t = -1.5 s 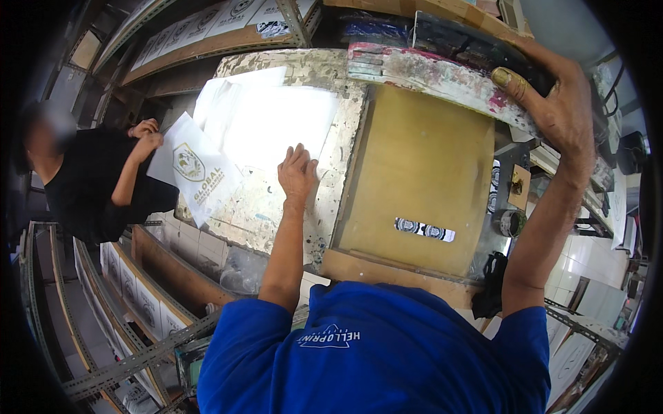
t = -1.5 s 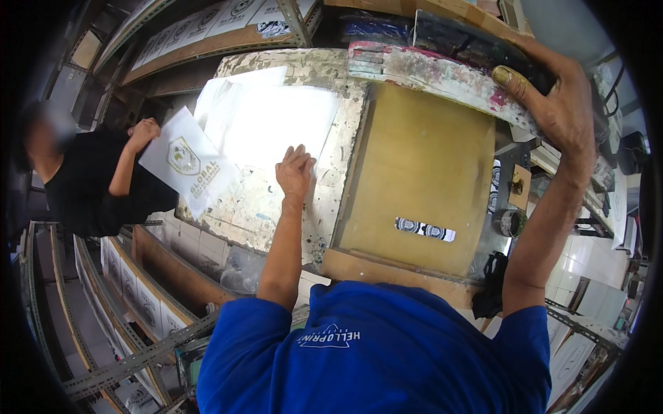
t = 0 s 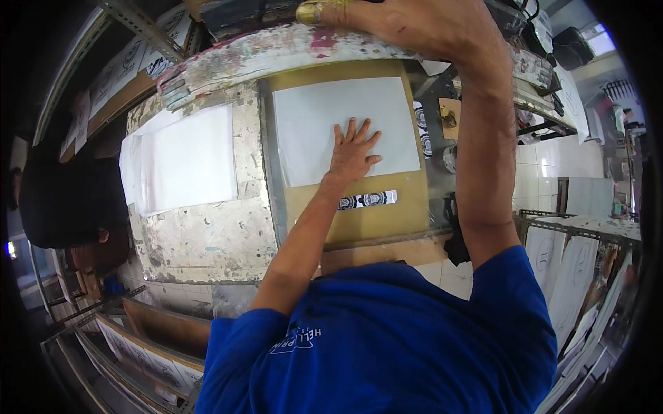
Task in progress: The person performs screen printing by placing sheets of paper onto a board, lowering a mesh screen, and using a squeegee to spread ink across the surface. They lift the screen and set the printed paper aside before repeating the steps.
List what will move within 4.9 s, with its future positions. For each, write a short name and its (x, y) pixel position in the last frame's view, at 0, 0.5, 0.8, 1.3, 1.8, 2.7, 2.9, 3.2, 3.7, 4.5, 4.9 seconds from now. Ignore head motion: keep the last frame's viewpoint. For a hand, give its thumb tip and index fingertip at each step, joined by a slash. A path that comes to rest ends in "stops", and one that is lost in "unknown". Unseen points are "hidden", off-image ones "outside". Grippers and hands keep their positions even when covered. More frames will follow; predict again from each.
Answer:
paint-stained mesh screen frame: (347, 47) (342, 45) (342, 45) (337, 47) (336, 54) (350, 127) (349, 125) (348, 129) (351, 126) (343, 101) (347, 48)
black squeegee: (285, 10) hidden hidden hidden hidden (364, 185) (361, 160) (354, 98) (352, 89) (340, 72) (328, 9)
white sheet: (345, 130) (350, 145) (351, 146) (350, 147) (347, 159) stops
left hand: (378, 159)/(376, 134) (387, 174)/(385, 149) (388, 176)/(386, 150) (386, 176)/(383, 149) (359, 164)/(338, 131) (312, 227)/(285, 204) (311, 229)/(284, 206) (314, 230)/(285, 206) (314, 230)/(284, 208) (257, 161)/(219, 143) (303, 183)/(281, 175)
right hand: (316, 18)/outside (321, 14)/outside (320, 13)/outside (314, 17)/outside (317, 30)/outside (360, 196)/(345, 168) (357, 171)/(345, 143) (351, 109)/(337, 83) (346, 96)/(332, 80) (348, 107)/(346, 48) (328, 23)/outside

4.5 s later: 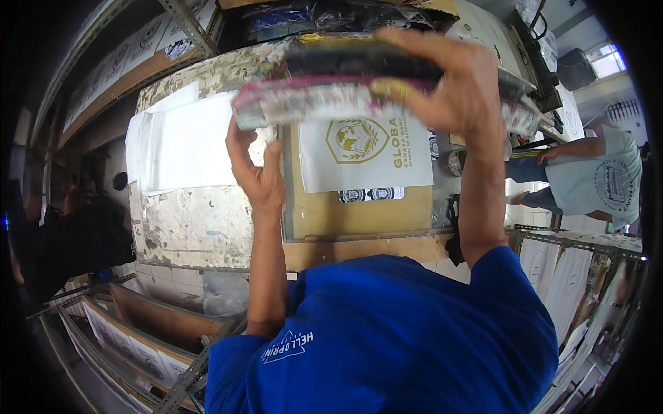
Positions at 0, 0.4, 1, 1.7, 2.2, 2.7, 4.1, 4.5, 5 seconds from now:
paint-stained mesh screen frame: (373, 88) (387, 40) (379, 29) (340, 27) (338, 29) (337, 24) (386, 27) (379, 27) (376, 32)
black squeegee: (378, 59) (376, 4) outside outside outside outside hidden hidden hidden
white sheet: (366, 150) (366, 150) (365, 134) (197, 184) (123, 196) (123, 196) hidden hidden hidden
white sheet: (192, 147) (192, 147) (192, 147) (192, 147) (192, 147) (199, 139) (365, 135) (364, 141) (365, 141)
left hand: (281, 138)/(243, 118) (312, 175)/(290, 165) (296, 151)/(279, 136) (153, 235)/(144, 240) (229, 172)/(214, 165) (241, 170)/(235, 167) (404, 170)/(405, 148) (407, 179)/(407, 157) (363, 171)/(365, 150)
right hand: (381, 91)/(385, 39) (378, 15)/outside (375, 8)/outside (379, 9)/outside (382, 7)/outside (368, 11)/outside (376, 0)/outside (372, 4)/outside (371, 1)/outside

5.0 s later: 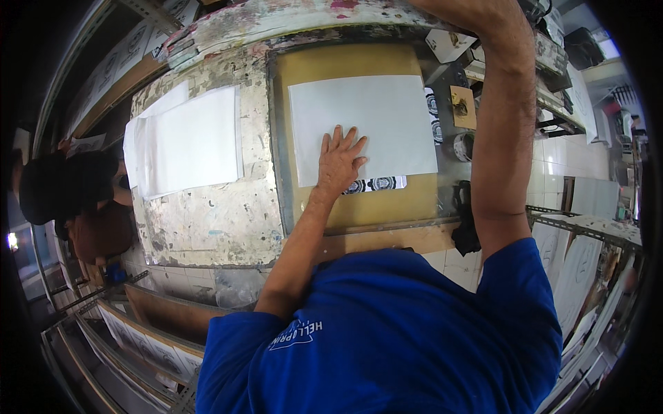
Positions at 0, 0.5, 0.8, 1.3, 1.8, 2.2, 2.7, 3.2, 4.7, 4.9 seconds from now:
paint-stained mesh screen frame: (352, 14) (350, 91) (361, 109) (360, 109) (359, 112) (362, 109) (362, 98) (388, 20) (324, 11) (316, 3)
black squeegee: hidden (359, 78) (378, 153) (374, 152) (360, 63) (365, 79) (380, 152) outside outside outside
white sheet: (363, 128) (356, 162) (356, 162) (356, 162) (356, 162) (356, 162) (356, 162) (368, 128) (181, 165) (180, 172)
left hand: (363, 159)/(364, 137) (300, 160)/(231, 120) (322, 207)/(279, 173) (327, 212)/(290, 186) (328, 213)/(291, 187) (330, 214)/(291, 190) (303, 181)/(256, 164) (306, 165)/(280, 162) (159, 201)/(160, 198) (155, 210)/(154, 208)
right hand: outside (365, 88)/(363, 47) (367, 156)/(359, 133) (369, 161)/(354, 134) (356, 68)/(342, 47) (359, 86)/(345, 70) (363, 173)/(357, 132) outside outside outside

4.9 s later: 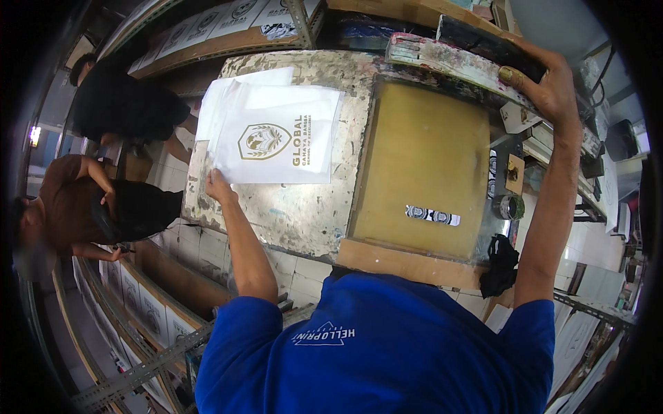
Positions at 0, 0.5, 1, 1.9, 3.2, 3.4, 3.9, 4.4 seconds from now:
paint-stained mesh screen frame: (463, 66) (462, 70) (463, 68) (461, 62) (472, 62) (471, 62) (489, 74) (498, 83)
white sheet: (275, 143) (288, 143) (236, 53) (236, 53) (236, 53) (236, 53) (236, 53) hidden
white sheet: (292, 95) (292, 95) (292, 95) (292, 95) (293, 122) (303, 122) (404, 144) (436, 163)
left hand: (216, 168)/(215, 167) (249, 153)/(226, 159) (367, 188)/(355, 171) (332, 145)/(323, 134) (305, 150)/(302, 148) (326, 149)/(327, 145) (413, 180)/(416, 163) (449, 201)/(455, 185)
right hand: (504, 75)/(506, 38) (501, 81)/(509, 41) (498, 77)/(502, 36) (500, 71)/(499, 31) (498, 71)/(500, 36) (496, 71)/(501, 37) (494, 62)/(500, 36) (492, 66)/(502, 38)

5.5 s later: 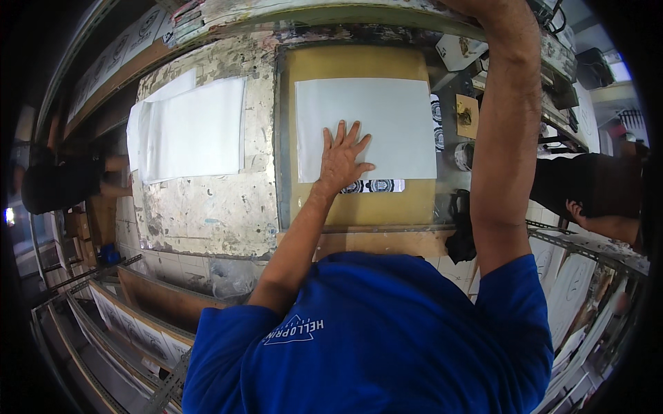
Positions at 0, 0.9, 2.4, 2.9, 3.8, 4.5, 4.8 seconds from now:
paint-stained mesh screen frame: (363, 16) (364, 98) (368, 110) (365, 106) (374, 24) (364, 18) (335, 16)
black squeegee: hidden (379, 132) (373, 65) (384, 167) outside outside outside
white sheet: (365, 129) (340, 182) hidden hidden (369, 129) (348, 121) (256, 141)
left hand: (374, 167)/(369, 136) (305, 171)/(244, 137) (321, 209)/(289, 185) (310, 198)/(275, 176) (317, 167)/(303, 162) (286, 141)/(266, 130) (188, 183)/(175, 180)
right hand: outside (372, 140)/(365, 106) (364, 69)/(353, 52) (373, 177)/(360, 149) (358, 6)/outside outside outside

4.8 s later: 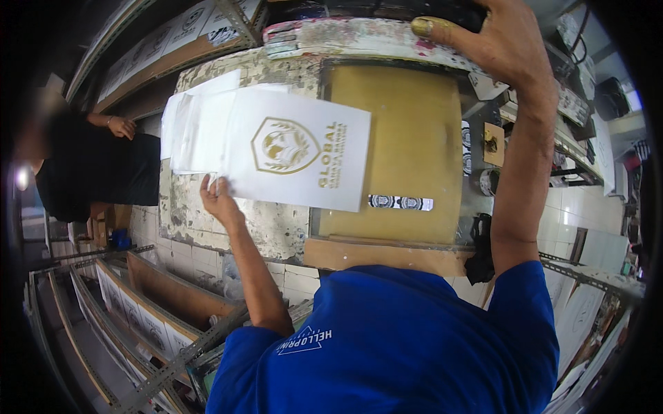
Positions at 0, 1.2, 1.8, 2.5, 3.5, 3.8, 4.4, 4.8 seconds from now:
paint-stained mesh screen frame: (399, 41) (383, 33) (380, 37) (417, 45) (424, 51) (426, 60) (404, 128) (401, 131)
black squeegee: (425, 10) (412, 2) outside (420, 9) (424, 25) (425, 30) (416, 166) (404, 187)
white sheet: (296, 148) (171, 229) (171, 229) hidden hidden hidden hidden hidden
white sheet: (205, 129) (205, 129) (235, 125) (366, 137) (402, 148) (402, 149) (238, 129) (238, 129)
left hand: (223, 179)/(209, 174) (275, 151)/(267, 145) (268, 151)/(264, 151) (381, 168)/(382, 145) (422, 186)/(428, 164) (417, 172)/(415, 143) (351, 211)/(317, 178) (350, 218)/(325, 191)
right hand: (424, 30)/outside (441, 35)/outside (424, 32)/outside (419, 25)/outside (423, 27)/(427, 0) (420, 38)/(427, 3) (404, 169)/(402, 144) (397, 198)/(387, 168)

